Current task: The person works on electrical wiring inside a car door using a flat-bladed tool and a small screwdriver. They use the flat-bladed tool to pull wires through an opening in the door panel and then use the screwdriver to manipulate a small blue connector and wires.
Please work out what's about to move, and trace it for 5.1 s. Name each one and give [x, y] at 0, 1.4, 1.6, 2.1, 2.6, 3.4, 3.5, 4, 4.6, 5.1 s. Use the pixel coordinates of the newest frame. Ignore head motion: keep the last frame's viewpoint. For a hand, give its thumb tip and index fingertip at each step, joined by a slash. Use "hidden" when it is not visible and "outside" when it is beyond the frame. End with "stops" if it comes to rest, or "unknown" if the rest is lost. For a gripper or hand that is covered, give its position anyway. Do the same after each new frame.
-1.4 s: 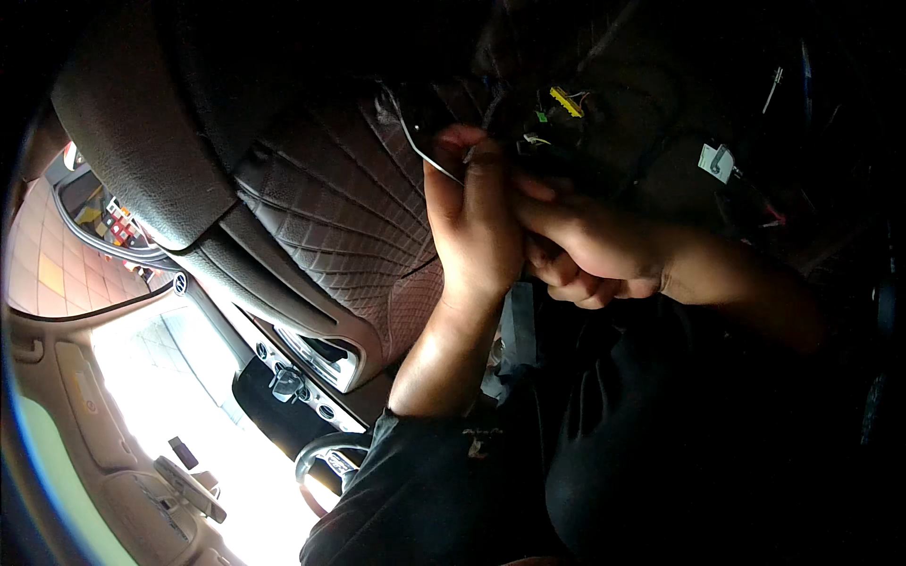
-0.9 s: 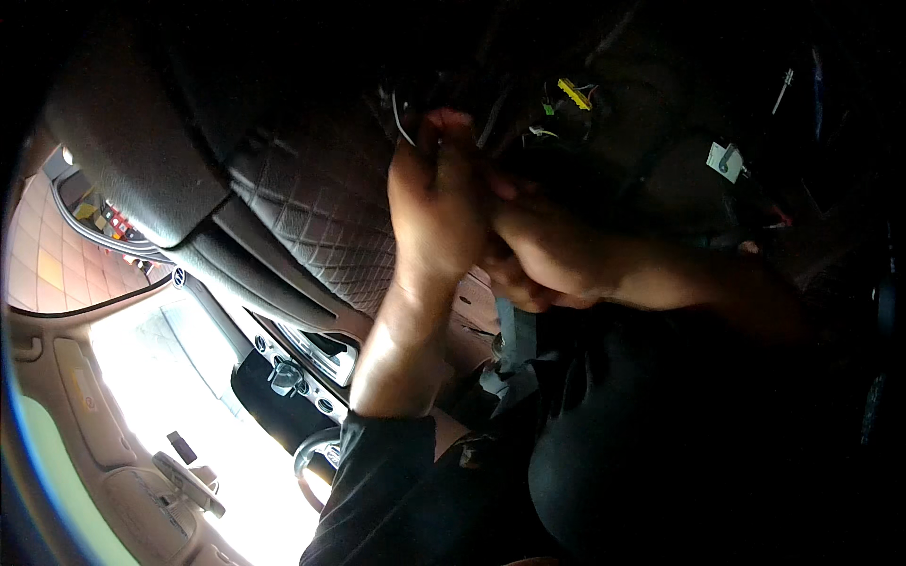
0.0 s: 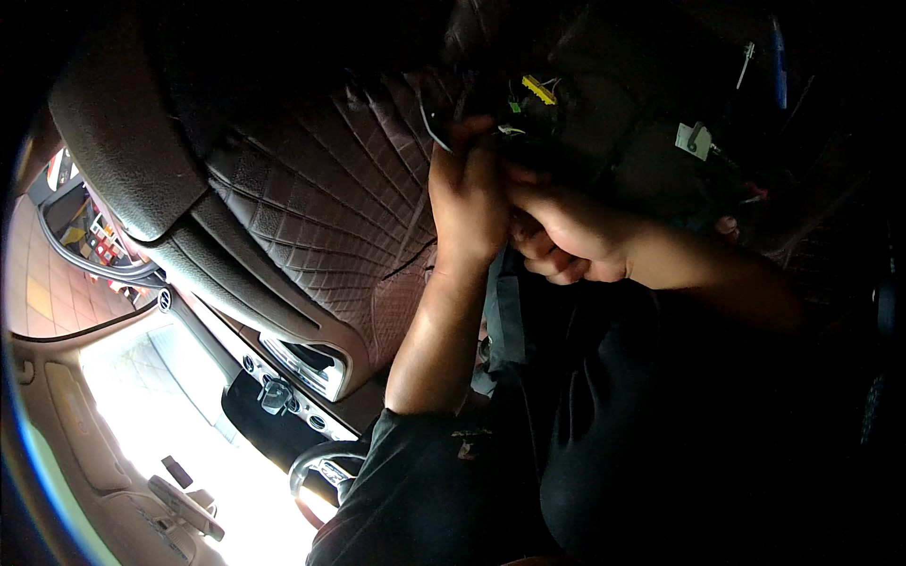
flat metal strip tool with bent ends: [450, 141] [450, 136] [431, 123] [482, 145] [547, 143] [539, 147] [529, 150] [456, 182] [463, 159] [467, 149]
left hand: [484, 143]/[488, 124] [471, 115]/[478, 106] [462, 119]/[475, 117] [502, 119]/[519, 112] [487, 78]/[512, 89] [481, 84]/[505, 95] [473, 86]/[502, 97] [459, 101]/[477, 110] [457, 85]/[483, 98] [493, 120]/[504, 119]
right hand: [504, 182]/[543, 233] [500, 164]/[534, 212] [473, 170]/[495, 228] [544, 184]/[537, 170] [577, 163]/[586, 152] [566, 168]/[580, 152] [558, 169]/[573, 154] [464, 205]/[469, 181] [440, 179]/[446, 151] [505, 214]/[497, 162]

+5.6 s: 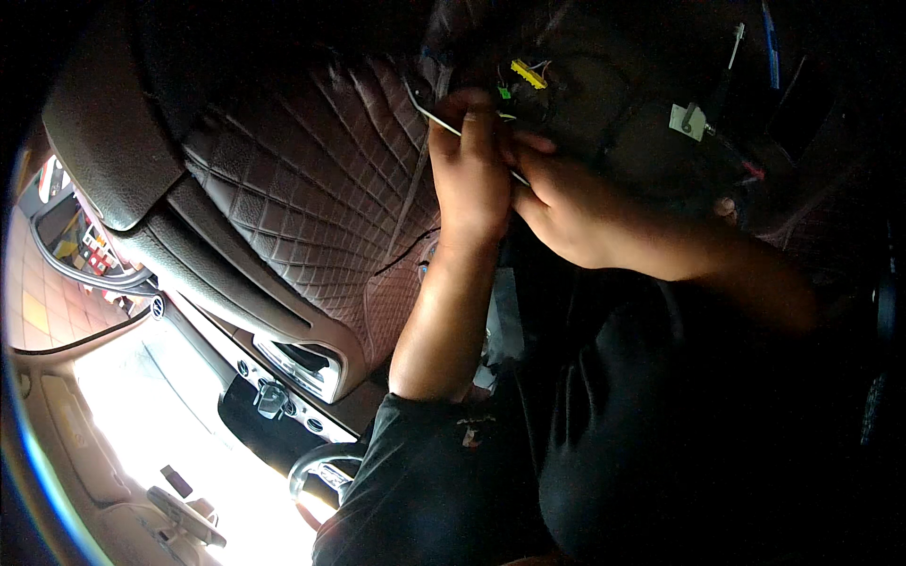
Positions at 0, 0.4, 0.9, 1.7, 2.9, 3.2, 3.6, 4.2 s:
flat metal strip tool with bent ends: [459, 132] [456, 129] [413, 116] [444, 131] [436, 138] [425, 124] [411, 122] [437, 118]
left hand: [479, 99]/[490, 100] [480, 98]/[489, 97] [446, 109]/[457, 107] [472, 118]/[480, 109] [461, 109]/[467, 98] [446, 94]/[462, 90] [451, 119]/[457, 100] [472, 132]/[482, 115]
right hand: [512, 191]/[496, 158] [515, 186]/[495, 149] [473, 204]/[479, 198] [497, 198]/[493, 161] [493, 202]/[480, 152] [484, 192]/[471, 150] [492, 212]/[491, 196] [483, 196]/[482, 165]

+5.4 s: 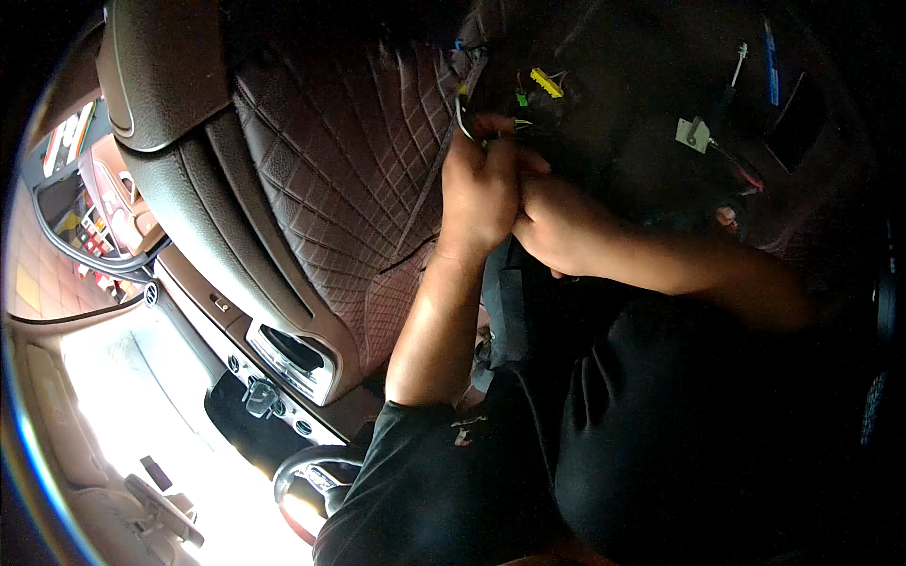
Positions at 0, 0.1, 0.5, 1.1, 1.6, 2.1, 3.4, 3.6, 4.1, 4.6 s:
flat metal strip tool with bent ends: [469, 132] [466, 108] [440, 97] [417, 65] [445, 97] [435, 84] [452, 98] [437, 96] [420, 93] [411, 63]
left hand: [501, 135]/[512, 126] [503, 119]/[513, 106] [484, 97]/[494, 87] [454, 81]/[470, 86] [485, 103]/[496, 99] [469, 96]/[480, 92] [479, 93]/[499, 102] [475, 94]/[496, 87] [456, 90]/[473, 85] [443, 78]/[468, 79]
right hand: [501, 198]/[502, 185] [507, 185]/[505, 164] [500, 177]/[496, 147] [455, 168]/[457, 153] [494, 173]/[495, 154] [480, 170]/[487, 164] [475, 168]/[478, 152] [475, 156]/[471, 127] [485, 180]/[475, 154] [443, 158]/[452, 151]

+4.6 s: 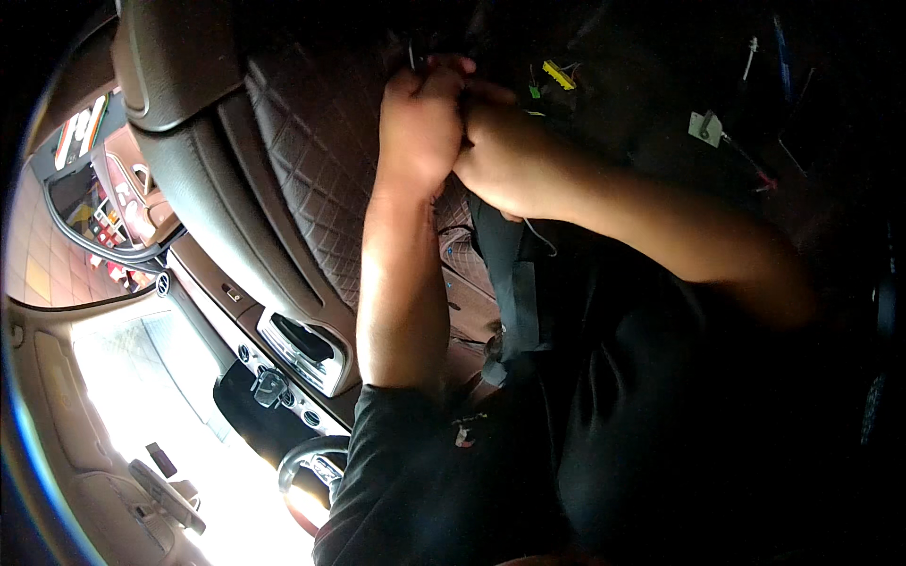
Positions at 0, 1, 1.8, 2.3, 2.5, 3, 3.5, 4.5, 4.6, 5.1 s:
flat metal strip tool with bent ends: [415, 61] [445, 101] [431, 109] [427, 100] [424, 98] [474, 163] [426, 86] [410, 84] [409, 78] [483, 149]
left hand: [447, 74]/[471, 75] [462, 65]/[488, 67] [465, 105]/[481, 96] [468, 98]/[476, 88] [465, 94]/[474, 86] [451, 65]/[464, 62] [456, 104]/[475, 102] [455, 93]/[468, 79] [453, 88]/[469, 75] [516, 148]/[517, 134]
right hand: [449, 153]/[458, 146] [511, 142]/[547, 196] [483, 156]/[496, 226] [487, 141]/[536, 208] [484, 143]/[533, 207] [464, 109]/[474, 174] [473, 150]/[494, 212] [480, 138]/[518, 205] [479, 135]/[515, 202] [534, 184]/[561, 247]

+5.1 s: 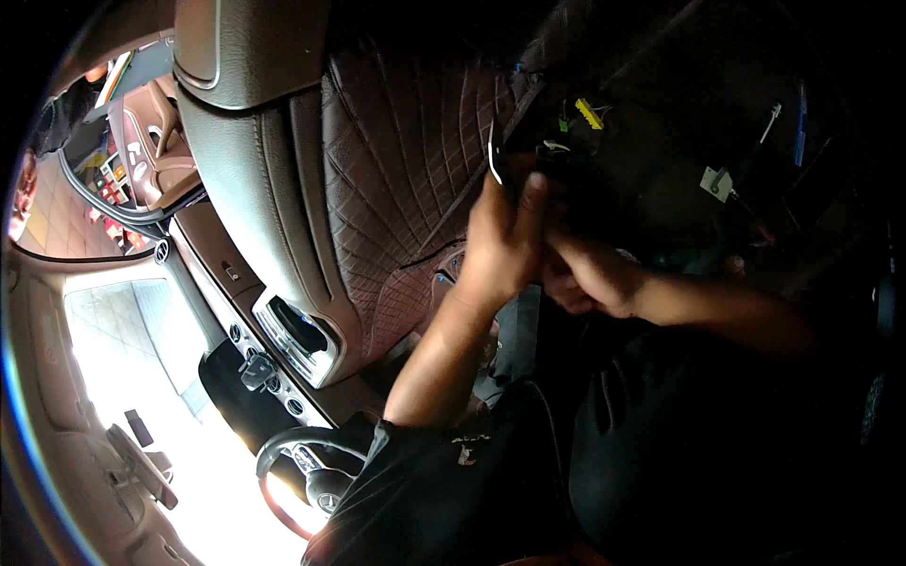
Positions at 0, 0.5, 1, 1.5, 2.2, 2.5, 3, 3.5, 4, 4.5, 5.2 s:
flat metal strip tool with bent ends: [504, 177] [550, 162] [487, 128] [484, 128] [476, 116] [493, 130] [482, 119] [519, 147] [503, 132] stops
left hand: [536, 181]/[537, 167] [497, 129]/[508, 110] [509, 110]/[534, 129] [502, 111]/[516, 121] [509, 123]/[520, 139] [519, 123]/[536, 149] [504, 108]/[529, 136] [549, 152]/[549, 158] [525, 115]/[539, 135] [520, 112]/[543, 139] [528, 119]/[555, 147]
right hand: [546, 216]/[564, 277] [568, 183]/[569, 227] [531, 170]/[558, 226] [532, 175]/[566, 231] [520, 183]/[526, 244] [537, 183]/[561, 239] [530, 166]/[563, 224] [551, 202]/[561, 263] [547, 187]/[557, 223] [548, 181]/[567, 222] [547, 173]/[573, 216]

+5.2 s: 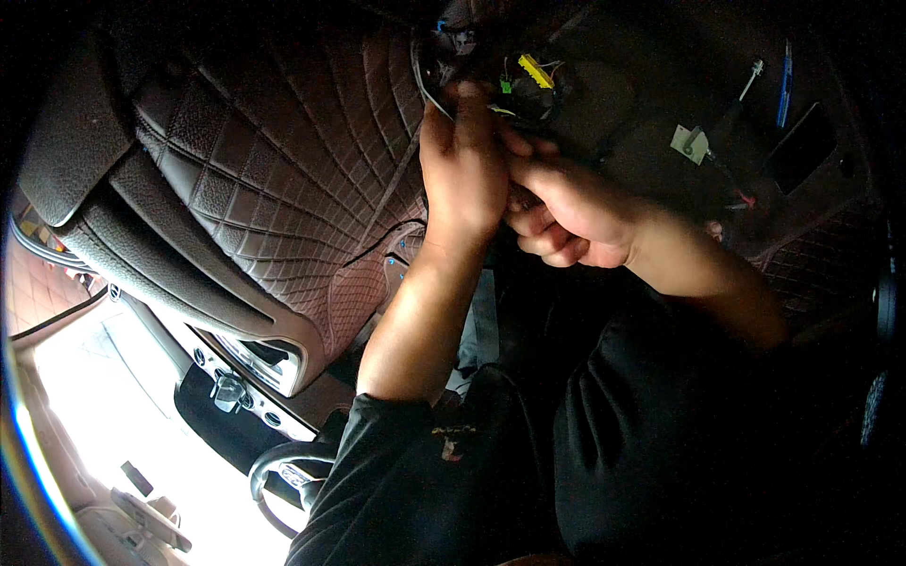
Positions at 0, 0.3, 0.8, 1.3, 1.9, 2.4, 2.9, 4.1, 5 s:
flat metal strip tool with bent ends: [447, 110] [428, 95] [483, 211] [485, 190] [471, 170] [506, 191] [507, 203] [499, 192] [492, 219]
left hand: [472, 87]/[508, 118] [467, 89]/[492, 113] [466, 110]/[486, 132] [448, 82]/[485, 125] [445, 60]/[456, 83] [471, 82]/[500, 98] [468, 69]/[501, 88] [464, 85]/[514, 112] [466, 109]/[482, 132]
right hand: [500, 152]/[535, 202] [486, 157]/[510, 209] [475, 171]/[497, 231] [476, 147]/[503, 210] [468, 126]/[467, 193] [497, 151]/[513, 201] [481, 150]/[478, 189] [493, 164]/[515, 212] [485, 181]/[510, 233]

